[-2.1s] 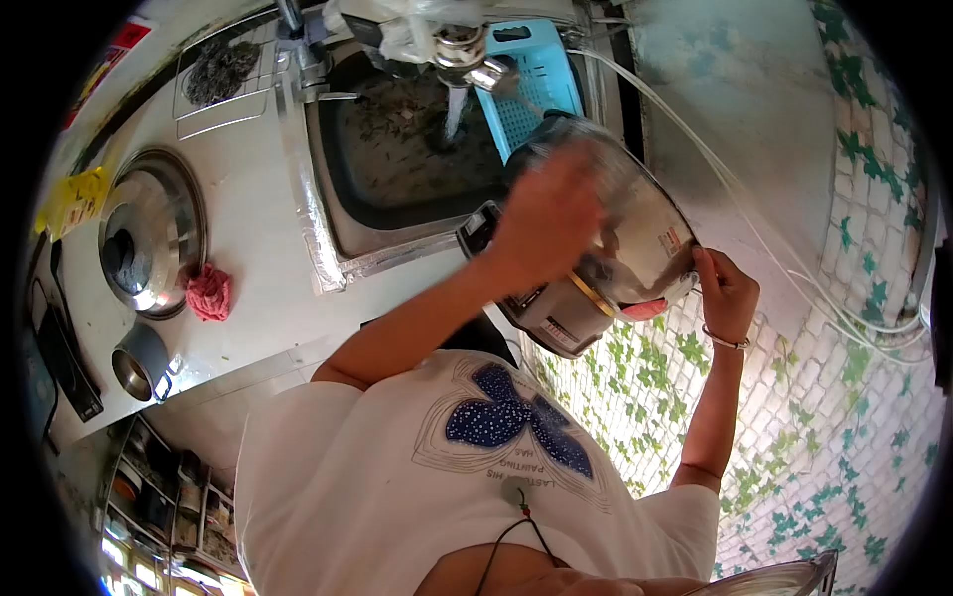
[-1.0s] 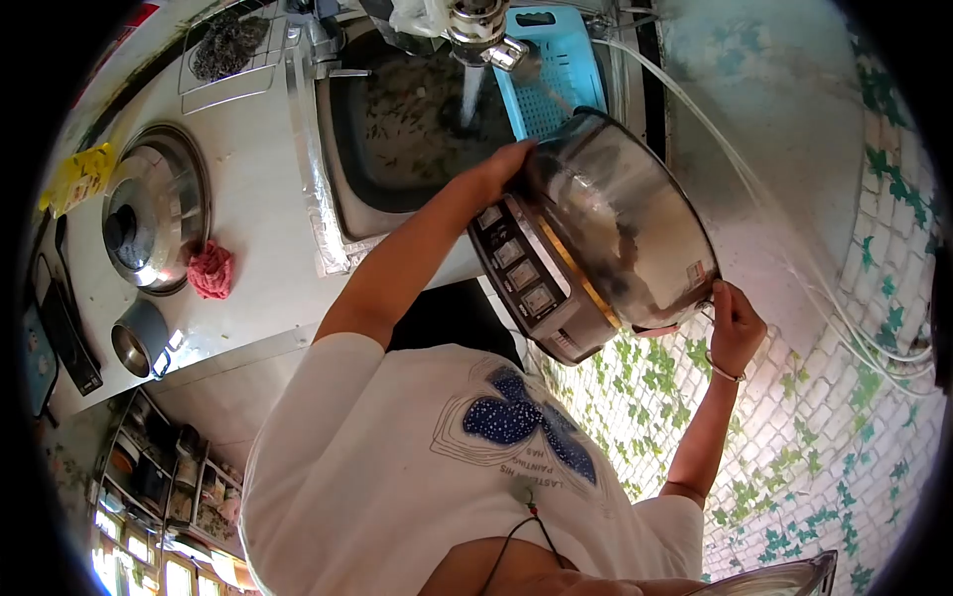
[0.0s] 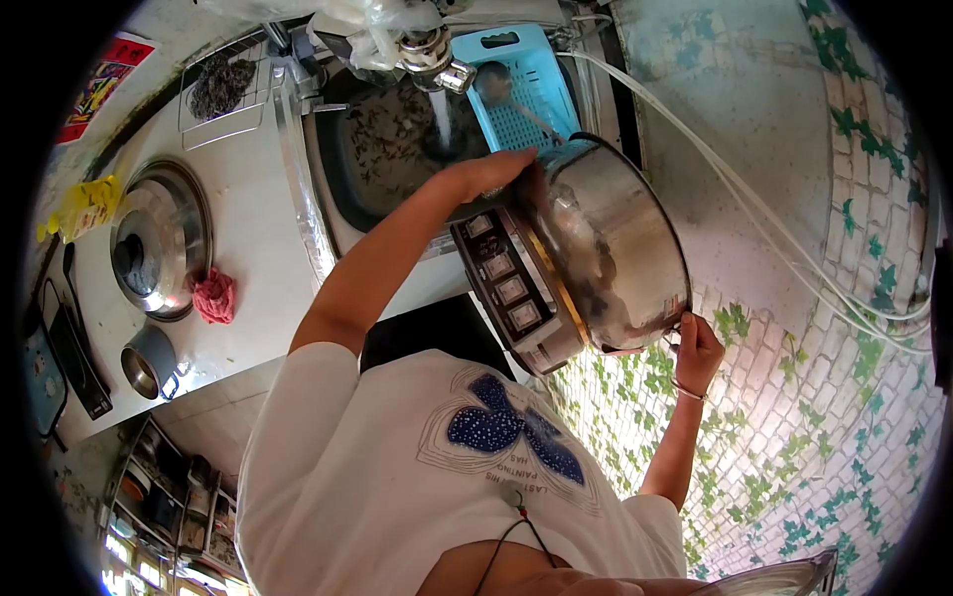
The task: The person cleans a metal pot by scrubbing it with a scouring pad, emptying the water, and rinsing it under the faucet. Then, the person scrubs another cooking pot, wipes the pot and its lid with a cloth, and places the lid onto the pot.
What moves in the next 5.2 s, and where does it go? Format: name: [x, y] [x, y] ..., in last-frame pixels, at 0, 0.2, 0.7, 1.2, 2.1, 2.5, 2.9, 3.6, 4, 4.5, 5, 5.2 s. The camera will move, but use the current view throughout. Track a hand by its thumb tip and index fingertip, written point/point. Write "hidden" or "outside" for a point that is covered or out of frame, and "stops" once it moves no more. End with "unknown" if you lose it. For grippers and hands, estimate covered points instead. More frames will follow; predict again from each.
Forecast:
steel electric cooking pot: [578, 253] [585, 258] [564, 263] [561, 271] [557, 272] [559, 272] [568, 270] [564, 272] [553, 270] [573, 269] [554, 261] [559, 264]
gray mesh scouring pad: hidden [549, 162] [520, 176] [597, 210] [435, 118] [395, 154] [561, 273] [460, 218] [423, 201] [414, 205] [605, 280] [534, 160]
left hand: [540, 151]/[541, 175] [556, 196]/[548, 193] [524, 187]/[530, 201] [585, 274]/[601, 230] [419, 102]/[434, 104] [400, 147]/[396, 145] [531, 277]/[534, 276] [512, 269]/[512, 261] [417, 188]/[423, 189] [402, 201]/[414, 191] [573, 305]/[613, 276] [531, 196]/[535, 174]
right hand: [689, 317]/[683, 317] [682, 310]/[683, 322] [680, 319]/[680, 350] [670, 321]/[667, 351] [668, 310]/[663, 337] [667, 306]/[661, 333] [668, 305]/[661, 331] [668, 295]/[661, 324] [649, 258]/[649, 276] [686, 295]/[676, 316] [670, 304]/[657, 333] [674, 301]/[663, 330]

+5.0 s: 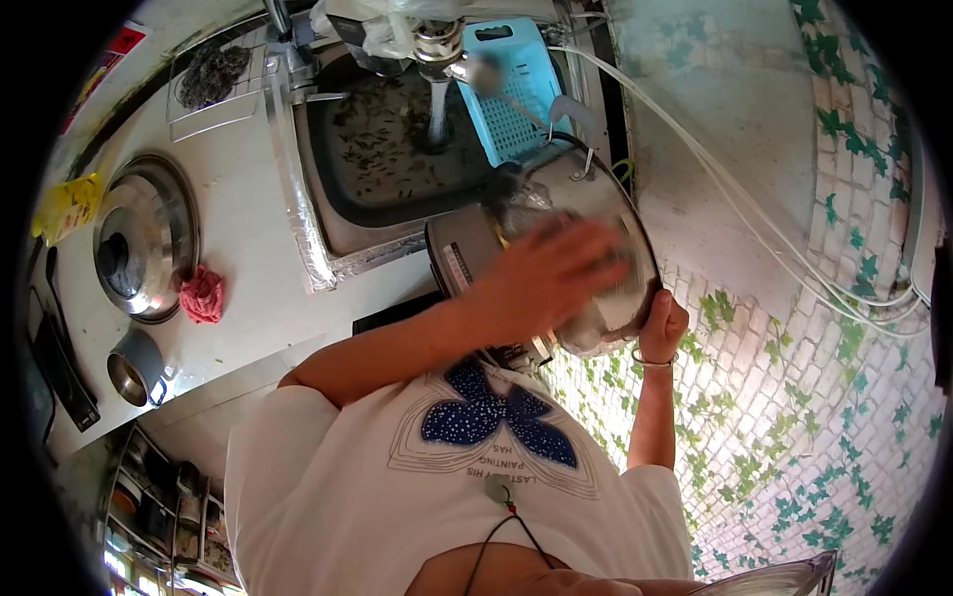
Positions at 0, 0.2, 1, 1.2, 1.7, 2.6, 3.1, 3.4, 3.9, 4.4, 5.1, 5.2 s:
gray mesh scouring pad: [608, 268] [533, 152] [459, 148] [450, 140] [503, 161] [477, 206] [561, 244] [621, 276] [596, 239] [500, 196] [405, 162] [416, 158]
left hand: [576, 292]/[616, 264] [530, 187]/[532, 166] [452, 112]/[465, 114] [444, 123]/[451, 121] [498, 191]/[501, 171] [468, 216]/[479, 208] [456, 156]/[470, 138] [600, 316]/[640, 309] [601, 271]/[638, 253] [485, 186]/[499, 160] [389, 143]/[409, 127] [397, 132]/[416, 119]
right hand: [665, 290]/[651, 318] [668, 288]/[657, 316] [670, 290]/[661, 319] [671, 289]/[660, 318] [667, 278]/[657, 308] [662, 267]/[652, 297] [653, 261]/[643, 288] [682, 261]/[639, 258] [681, 269]/[634, 267] [615, 209]/[633, 211] [675, 309]/[655, 317] [663, 310]/[640, 317]

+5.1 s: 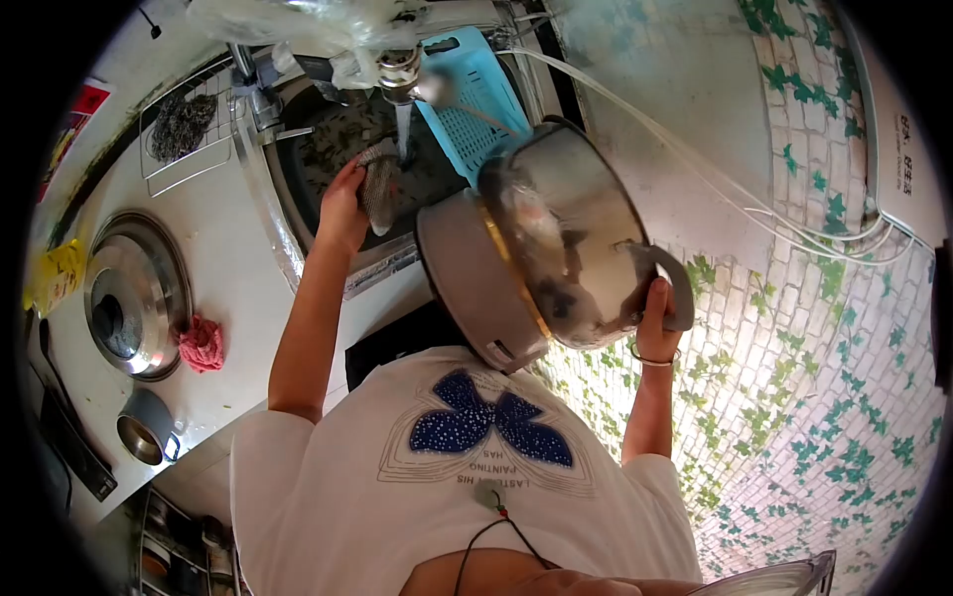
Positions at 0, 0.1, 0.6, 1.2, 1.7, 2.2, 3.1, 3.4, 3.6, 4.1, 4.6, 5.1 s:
steel electric cooking pot: [541, 243] [522, 244] [521, 254] [530, 242] [526, 243] [528, 245] [533, 241] [531, 244] [532, 245] [543, 245] [529, 259] [536, 253]
gray mesh scouring pad: [380, 185] [389, 178] [412, 149] [471, 185] hidden hidden [566, 166] [512, 158] [480, 156] [413, 154] [466, 170] [581, 210]
left hand: [363, 169]/[378, 150] [367, 157]/[383, 142] [387, 125]/[406, 115] [545, 216]/[568, 199] [470, 188]/[466, 190] [456, 213]/[456, 204] [553, 174]/[562, 160] [520, 134]/[529, 134] [517, 137]/[523, 134] [400, 133]/[406, 125] [463, 171]/[472, 156] [557, 236]/[584, 213]
right hand: [655, 279]/[638, 289] [644, 281]/[624, 292] [646, 269]/[621, 292] [651, 276]/[624, 290] [652, 277]/[629, 293] [659, 286]/[631, 296] [650, 295]/[630, 304] [646, 345]/[626, 294] [648, 258]/[607, 235] [650, 264]/[641, 279] [640, 295]/[636, 325] [629, 293]/[624, 317]

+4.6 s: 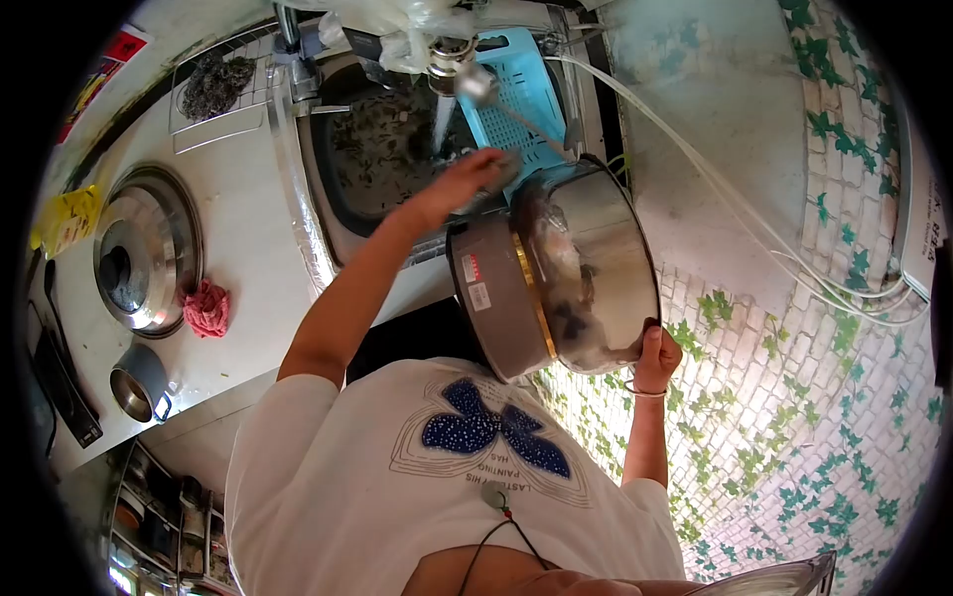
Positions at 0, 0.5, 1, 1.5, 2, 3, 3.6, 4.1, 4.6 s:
steel electric cooking pot: [555, 273] [563, 268] [550, 269] [446, 339] [230, 397] [199, 352] stops
gray mesh scouring pad: [502, 173] [609, 232] [386, 198] [248, 292] [155, 448] [423, 253] [429, 226] [431, 216] [311, 140]
left hand: [499, 173]/[509, 159] [586, 254]/[617, 234] [384, 183]/[388, 171] [212, 313]/[213, 297] [150, 482]/[140, 472] [431, 298]/[434, 272] [547, 186]/[556, 171] [441, 213]/[443, 209] [337, 133]/[328, 112]
right hand: [659, 325]/[650, 353] [648, 321]/[639, 343] [651, 305]/[645, 326] [557, 398]/[591, 397] [244, 493]/[268, 484] [433, 341]/[436, 332] [559, 207]/[559, 191] [546, 217]/[545, 194] [517, 192]/[519, 177]

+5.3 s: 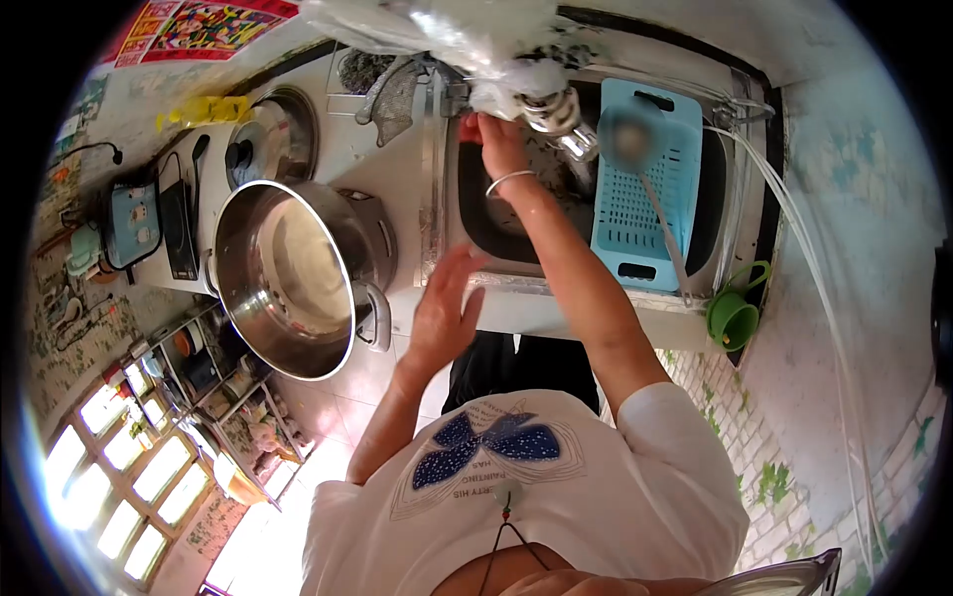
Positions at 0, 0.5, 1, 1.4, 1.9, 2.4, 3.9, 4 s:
steel electric cooking pot: [298, 279] [298, 279] [298, 273] [316, 278] [318, 278] [305, 272] [296, 265] [296, 265]
pink cloth: [328, 219] [328, 219] [328, 219] [328, 219] [241, 242] [156, 302] [409, 322] [430, 330]
left hand: [476, 289]/[483, 259] [414, 338]/[421, 330] [298, 358]/[298, 347] [269, 286]/[268, 278] [208, 262]/[218, 256] [120, 332]/[120, 321] [366, 394]/[340, 382] [380, 413]/[350, 395]
right hand: [480, 115]/[469, 127] [492, 208]/[495, 225] [380, 283]/[394, 307] [423, 286]/[432, 325] [425, 291]/[433, 329] [385, 292]/[409, 325] [338, 402]/[332, 334] [356, 407]/[356, 335]

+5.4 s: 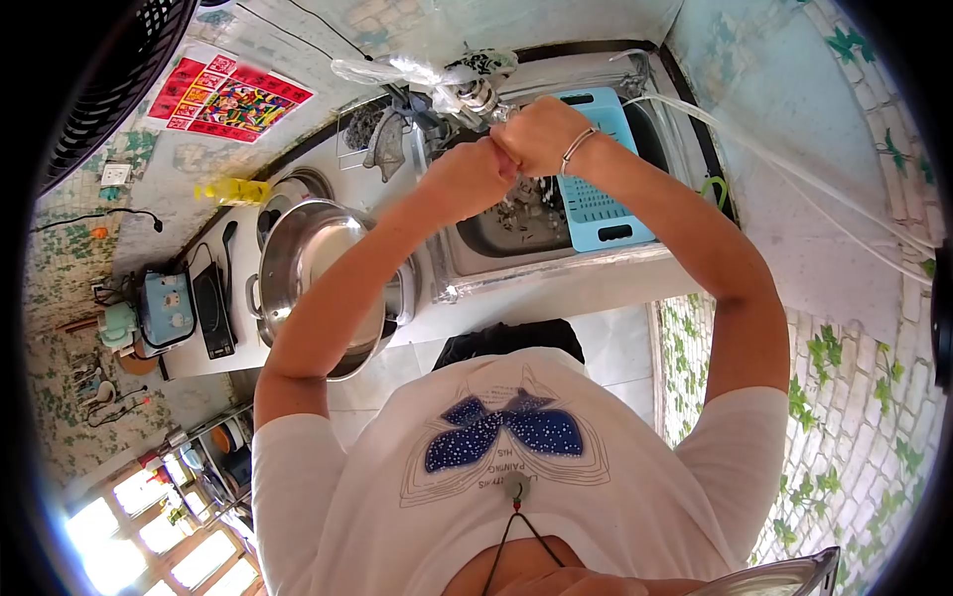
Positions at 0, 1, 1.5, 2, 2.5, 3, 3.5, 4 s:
pink cloth: [506, 161] [483, 195] [497, 196] [456, 200] [449, 240] [308, 304] [379, 270] [362, 223]
left hand: [511, 172]/[496, 171] [454, 186]/[467, 215] [434, 220]/[455, 232] [466, 235]/[466, 204] [391, 274]/[398, 248] [276, 295]/[269, 285] [387, 275]/[383, 257] [352, 227]/[343, 216]
right hand: [521, 153]/[519, 144] [526, 173]/[513, 159] [523, 168]/[530, 163] [473, 185]/[440, 160] [502, 209]/[491, 196] [344, 248]/[346, 220] [386, 256]/[395, 283] [383, 252]/[397, 276]

